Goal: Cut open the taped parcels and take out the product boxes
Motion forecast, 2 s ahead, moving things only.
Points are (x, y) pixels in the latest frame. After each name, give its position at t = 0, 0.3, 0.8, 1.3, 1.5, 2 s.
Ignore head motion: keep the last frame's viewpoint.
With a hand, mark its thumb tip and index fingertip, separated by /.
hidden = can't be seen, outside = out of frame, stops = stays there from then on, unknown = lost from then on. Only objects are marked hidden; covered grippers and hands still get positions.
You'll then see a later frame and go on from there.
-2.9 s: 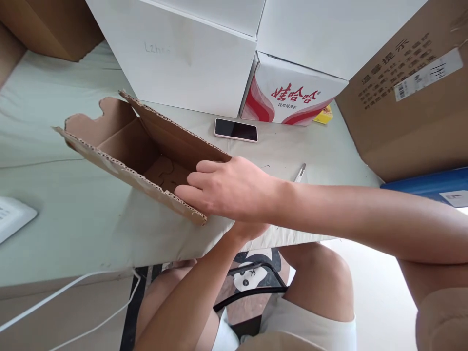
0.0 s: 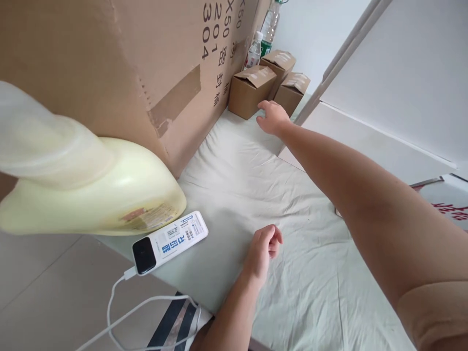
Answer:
plain brown carton with clear tape: (252, 92) (248, 94) (253, 97) (284, 186) (416, 346) outside
left hand: (278, 226)/(280, 246) (266, 242)/(271, 274) (282, 265)/(286, 300) (256, 246)/(258, 249) (329, 281)/(316, 248) (453, 325)/(413, 302)
right hand: (260, 120)/(257, 108) (256, 103)/(253, 87) (260, 111)/(262, 98) (329, 224)/(324, 193) (460, 348)/(449, 299) outside

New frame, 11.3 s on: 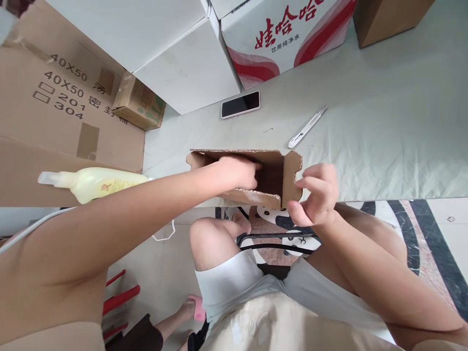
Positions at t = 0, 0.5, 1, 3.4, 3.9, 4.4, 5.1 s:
plain brown carton with clear tape: (249, 178) (248, 179) (248, 174) (177, 135) stops
pink product box: hidden hidden (247, 177) hidden hidden (260, 177) (250, 102)
right hand: (290, 201)/(290, 188) (296, 196)/(294, 207) (300, 190)/(296, 200) (262, 182)/(278, 156) (227, 171)/(226, 164) (266, 172)/(242, 183) (245, 115)/(267, 80)

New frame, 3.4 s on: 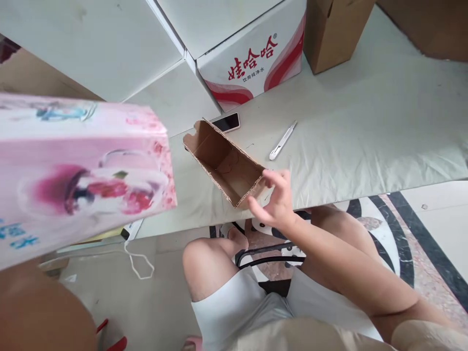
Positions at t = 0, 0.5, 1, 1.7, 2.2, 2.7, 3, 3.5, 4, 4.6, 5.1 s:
pink product box: hidden hidden (237, 194) (215, 132) (201, 81) (213, 185) (212, 184) (217, 182) (217, 177) (289, 136) (328, 72)
right hand: (248, 197)/(257, 172) (215, 190)/(214, 183) (251, 187)/(231, 200) (224, 138)/(241, 107) (216, 80)/(218, 79) (249, 186)/(253, 162) (237, 183)/(243, 162) (245, 170)/(250, 162) (235, 186)/(242, 146) (317, 146)/(327, 131) (350, 67)/(355, 81)

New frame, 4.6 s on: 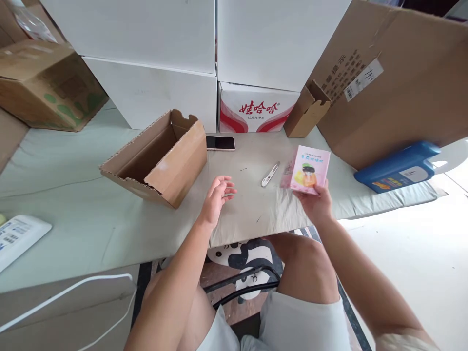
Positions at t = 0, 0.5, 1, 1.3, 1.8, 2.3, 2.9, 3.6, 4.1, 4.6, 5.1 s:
plain brown carton with clear tape: (159, 159) (159, 159) (159, 159) (159, 159) (164, 164) (240, 154) (316, 146) (316, 137) (304, 140) stops
pink product box: (309, 171) (308, 141) (291, 118) (291, 118) (291, 118) (291, 118) (291, 118) (291, 118) (291, 118) hidden hidden
left hand: (226, 181)/(229, 181) (225, 179)/(233, 187) (224, 178)/(229, 187) (227, 194)/(224, 200) (224, 207)/(214, 212) (240, 219)/(228, 224) (244, 211)/(234, 216) (241, 210)/(232, 216) (208, 189)/(222, 192) (92, 207)/(125, 179) (56, 220)/(87, 184)
right hand: (312, 182)/(312, 175) (313, 143)/(312, 152) (300, 119)/(288, 130) (265, 131)/(267, 126) (145, 202)/(157, 190) (260, 163)/(264, 163) (334, 160)/(330, 165) (332, 150)/(335, 145) (242, 173)/(243, 152) (107, 212)/(106, 204) (97, 199)/(101, 194)

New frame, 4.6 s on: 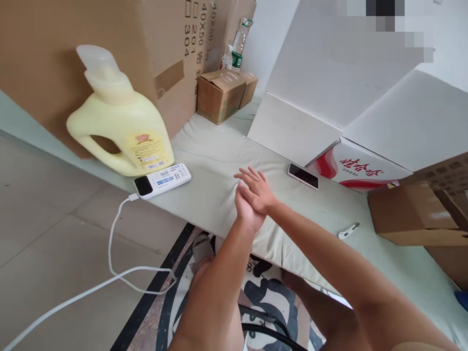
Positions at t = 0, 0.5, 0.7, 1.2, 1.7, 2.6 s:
taped brown carton with green print: (221, 96) (221, 96) (221, 96) (221, 96) (221, 99) (247, 161)
left hand: (241, 179)/(263, 171) (220, 176)/(240, 162) (219, 176)/(240, 164) (219, 170)/(236, 161) (208, 158)/(222, 160) (193, 169)/(192, 165)
right hand: (239, 186)/(232, 179) (229, 173)/(223, 169) (226, 185)/(223, 174) (229, 156)/(229, 150) (210, 101)/(206, 98) (273, 188)/(273, 172)

